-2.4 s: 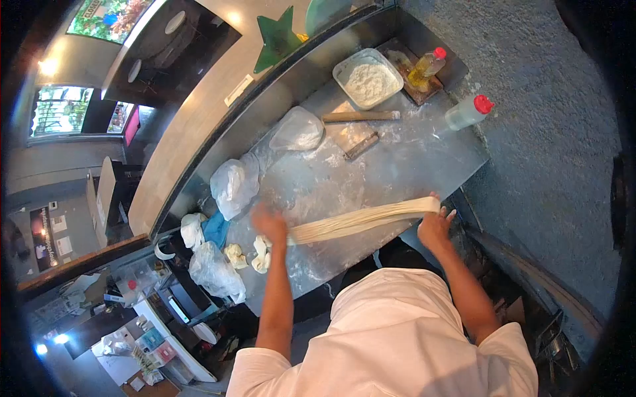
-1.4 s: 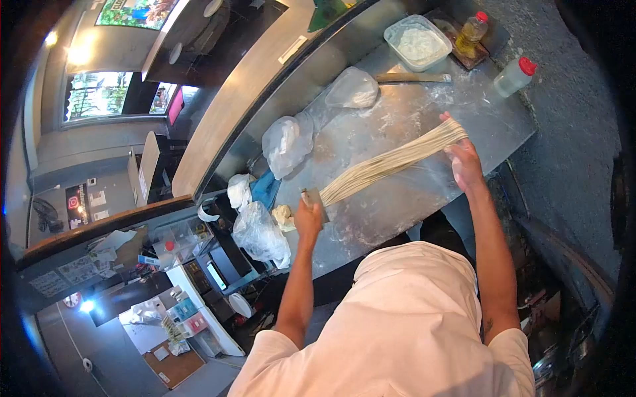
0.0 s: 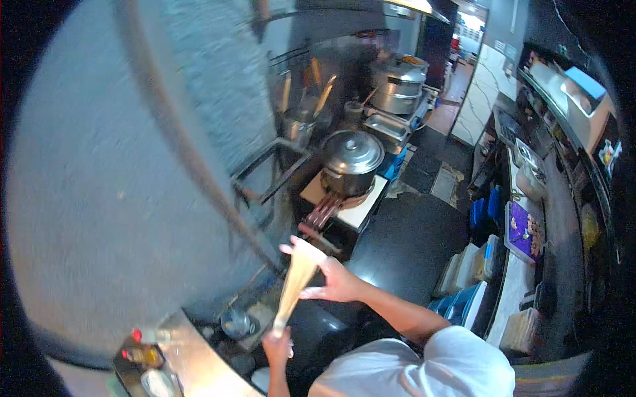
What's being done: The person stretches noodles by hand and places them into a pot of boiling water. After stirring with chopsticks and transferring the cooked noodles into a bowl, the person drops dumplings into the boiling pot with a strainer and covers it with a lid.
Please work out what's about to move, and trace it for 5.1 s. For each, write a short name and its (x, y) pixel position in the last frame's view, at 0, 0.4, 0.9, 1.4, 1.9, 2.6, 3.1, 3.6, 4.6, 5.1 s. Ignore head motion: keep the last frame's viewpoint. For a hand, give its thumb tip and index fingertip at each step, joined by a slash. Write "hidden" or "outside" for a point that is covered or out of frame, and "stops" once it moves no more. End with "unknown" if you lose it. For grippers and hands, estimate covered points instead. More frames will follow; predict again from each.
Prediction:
bunch of hand-pulled noodles: (297, 278) (428, 216) (493, 155) (509, 173) (499, 154) (484, 116) (473, 95) (436, 71) (405, 87) (409, 89)
left hand: (288, 329)/(288, 335) (442, 213)/(433, 218) (413, 125)/(408, 125) (349, 93)/(343, 93) (393, 80)/(393, 88) (388, 78)/(389, 81) (398, 87)/(402, 91) (395, 93)/(398, 98) (403, 94)/(406, 97) (401, 99)/(403, 103)
right hand: (303, 296)/(295, 240) (425, 200)/(439, 173) (490, 139)/(507, 134) (510, 157)/(523, 165) (501, 143)/(512, 147) (484, 104)/(492, 101) (471, 86)/(478, 81) (438, 60)/(438, 55) (424, 77)/(417, 77) (395, 61)/(389, 58)

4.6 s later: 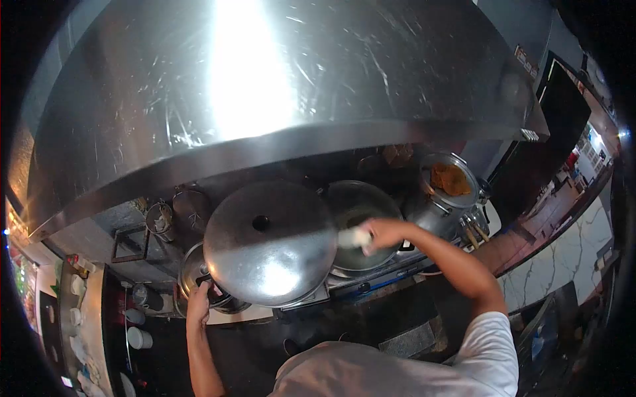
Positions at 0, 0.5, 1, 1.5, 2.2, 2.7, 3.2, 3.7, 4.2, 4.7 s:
bunch of hand-pulled noodles: (353, 238) (368, 243) (373, 247) (378, 251) (368, 229) (368, 229) (368, 229) hidden hidden hidden
large steamer tier with domed lid: (269, 242) (269, 243) (270, 243) (270, 244) (271, 243) (279, 240) (304, 233) (346, 210) (355, 210) (356, 210)
left hand: (207, 281)/(215, 287) (208, 285)/(215, 289) (210, 285)/(218, 291) (210, 284)/(217, 287) (211, 286)/(219, 290) (218, 281)/(225, 286) (239, 271)/(245, 277) (280, 232)/(285, 241) (293, 220)/(299, 227) (289, 256)/(289, 256)
right hand: (368, 255)/(360, 244) (383, 177)/(377, 165) (355, 222)/(359, 199) (420, 220)/(414, 220) (437, 213)/(432, 205) (444, 317)/(453, 308) (417, 344)/(423, 338) (415, 347)/(421, 343) (422, 353)/(425, 350) (407, 347)/(409, 345)

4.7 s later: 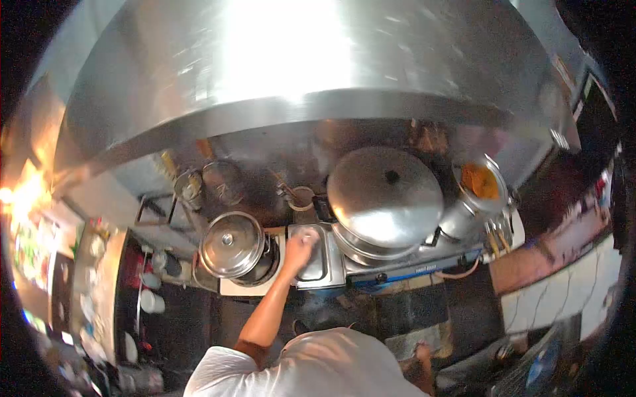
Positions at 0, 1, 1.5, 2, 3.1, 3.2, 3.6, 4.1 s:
left hand: (314, 236)/(313, 236) (274, 320)/(268, 319) (294, 303)/(289, 297) (302, 304)/(306, 299) (354, 347)/(359, 341) (353, 345)/(357, 339) (357, 353)/(360, 343) (339, 347)/(342, 339)
right hand: (413, 346)/(415, 344) (417, 305)/(414, 310) (419, 329)/(418, 324) (390, 367)/(392, 365) outside outside outside outside

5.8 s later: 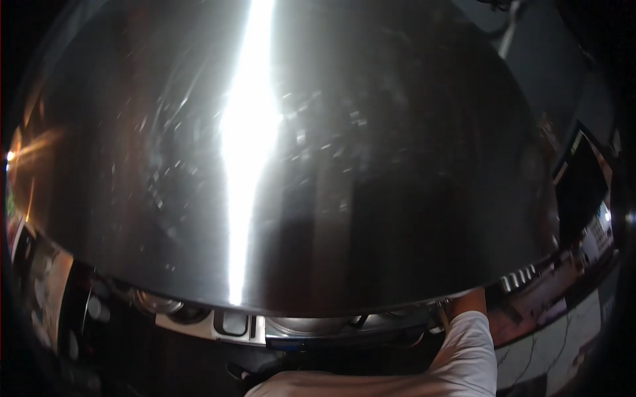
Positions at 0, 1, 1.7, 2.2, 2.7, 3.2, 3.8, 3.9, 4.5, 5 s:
large steamer tier with domed lid: (310, 324) (310, 324) (300, 258) (305, 258) (303, 266) (302, 273) (324, 259) (323, 266) (407, 396) outside

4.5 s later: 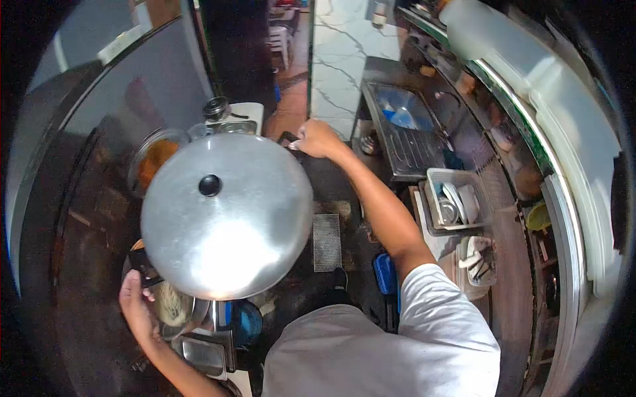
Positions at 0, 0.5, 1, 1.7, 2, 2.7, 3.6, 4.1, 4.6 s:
large steamer tier with domed lid: (227, 215) (370, 152) (397, 141) (409, 137) stops
left hand: (132, 273)/(137, 270) (309, 150)/(307, 153) (352, 123)/(352, 123) (371, 124)/(365, 122) (334, 254)/(338, 251) (302, 318)/(304, 320) outside outside outside
right hand: (292, 146)/(306, 142) (419, 136)/(425, 137) (436, 142)/(442, 144) (449, 146)/(454, 144) (420, 183)/(422, 180) outside outside outside outside

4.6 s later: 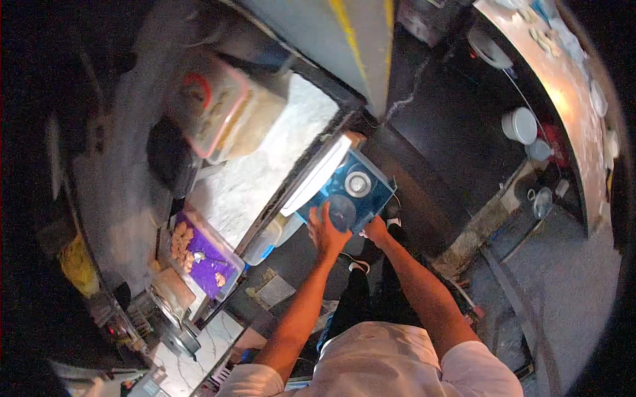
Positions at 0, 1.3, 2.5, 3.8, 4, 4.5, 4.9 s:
clear plastic bowl: (339, 211) outside outside outside stops
left hand: (346, 230)/(323, 203) outside/(285, 396) outside outside stops
right hand: (360, 221)/(361, 218) (263, 394)/(262, 389) outside outside outside outside outside

